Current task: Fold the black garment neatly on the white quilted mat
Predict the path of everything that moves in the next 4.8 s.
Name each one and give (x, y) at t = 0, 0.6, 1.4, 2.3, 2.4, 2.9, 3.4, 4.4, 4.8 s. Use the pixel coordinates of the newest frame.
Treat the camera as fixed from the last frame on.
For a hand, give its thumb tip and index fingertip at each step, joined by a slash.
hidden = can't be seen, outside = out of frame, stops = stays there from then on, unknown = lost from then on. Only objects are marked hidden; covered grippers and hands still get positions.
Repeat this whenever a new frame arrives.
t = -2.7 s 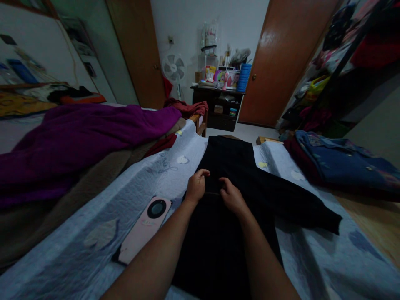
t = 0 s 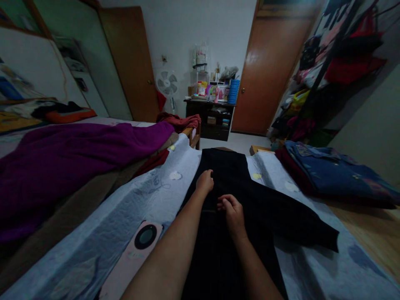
black long-sleeved garment: (233, 219) (231, 216) (230, 215) (228, 214) stops
left hand: (211, 178)/(214, 172) (221, 182)/(216, 174) (218, 181)/(213, 172) (214, 177)/(212, 171) (215, 178)/(211, 171) (215, 180)/(212, 172) (214, 169)/(214, 161) (217, 160)/(212, 156) (214, 159)/(216, 157)
right hand: (224, 199)/(220, 200) (220, 200)/(217, 204) (237, 170)/(240, 171) (221, 174)/(224, 169) stops

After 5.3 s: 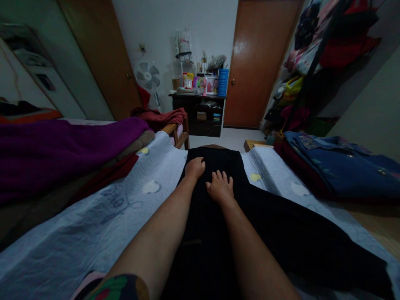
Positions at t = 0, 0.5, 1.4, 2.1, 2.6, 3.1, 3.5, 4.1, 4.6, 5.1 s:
left hand: (203, 162)/(203, 158) (206, 163)/(201, 156) (207, 166)/(205, 160) (210, 168)/(206, 158) (214, 170)/(210, 163) (214, 170)/(209, 162) (214, 169)/(212, 162) (217, 171)/(214, 165) (221, 174)/(215, 163) (220, 174)/(216, 163)

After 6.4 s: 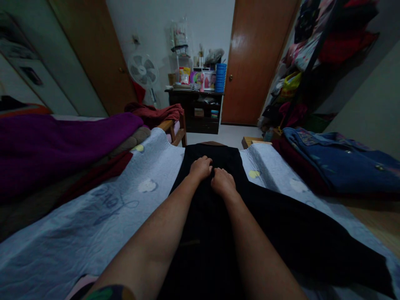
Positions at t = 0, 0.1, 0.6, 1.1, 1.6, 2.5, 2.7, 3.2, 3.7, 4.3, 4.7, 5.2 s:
left hand: (211, 167)/(211, 163) (211, 167)/(212, 163) (211, 167)/(213, 163) (212, 167)/(215, 164) (212, 167)/(214, 164) (208, 166)/(213, 162) (207, 165)/(212, 161) (207, 165)/(212, 162) (207, 165)/(213, 163) (205, 165)/(210, 165) (204, 166)/(207, 166) (203, 163)/(205, 163)
right hand: (214, 177)/(213, 172) (214, 177)/(214, 172) (214, 176)/(214, 170) (213, 179)/(215, 172) (213, 178)/(214, 170) (205, 181)/(208, 170) (204, 182)/(212, 171) (196, 188)/(212, 170) (196, 198)/(210, 172) (195, 197)/(207, 172) (195, 202)/(207, 172) (197, 202)/(207, 172)

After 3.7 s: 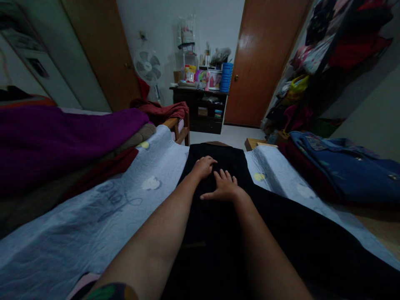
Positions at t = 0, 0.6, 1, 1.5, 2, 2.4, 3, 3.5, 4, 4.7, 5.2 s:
left hand: (212, 165)/(217, 163) (209, 165)/(214, 165) (209, 166)/(212, 166) (208, 163)/(209, 163) (206, 175)/(210, 167) (203, 182)/(207, 175) (206, 184)/(209, 176) stops
right hand: (201, 198)/(214, 172) (200, 197)/(212, 173) (200, 203)/(212, 172) (202, 203)/(212, 173) (203, 203)/(212, 172) (205, 202)/(212, 172) (213, 187)/(213, 171) (213, 180)/(217, 173) stops

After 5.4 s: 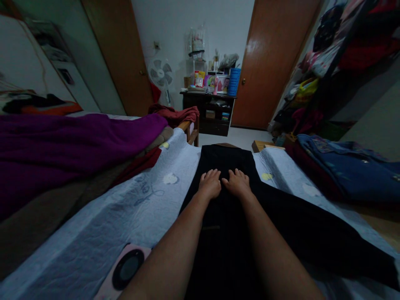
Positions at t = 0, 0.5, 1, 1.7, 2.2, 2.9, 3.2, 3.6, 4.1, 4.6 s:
right hand: (223, 179)/(230, 171) (223, 180)/(231, 171) (227, 190)/(231, 182) (220, 193)/(231, 182) (218, 200)/(231, 182) (222, 197)/(231, 182) (223, 202)/(230, 182) (226, 204)/(230, 183) (228, 202)/(230, 183) (221, 200)/(230, 183)

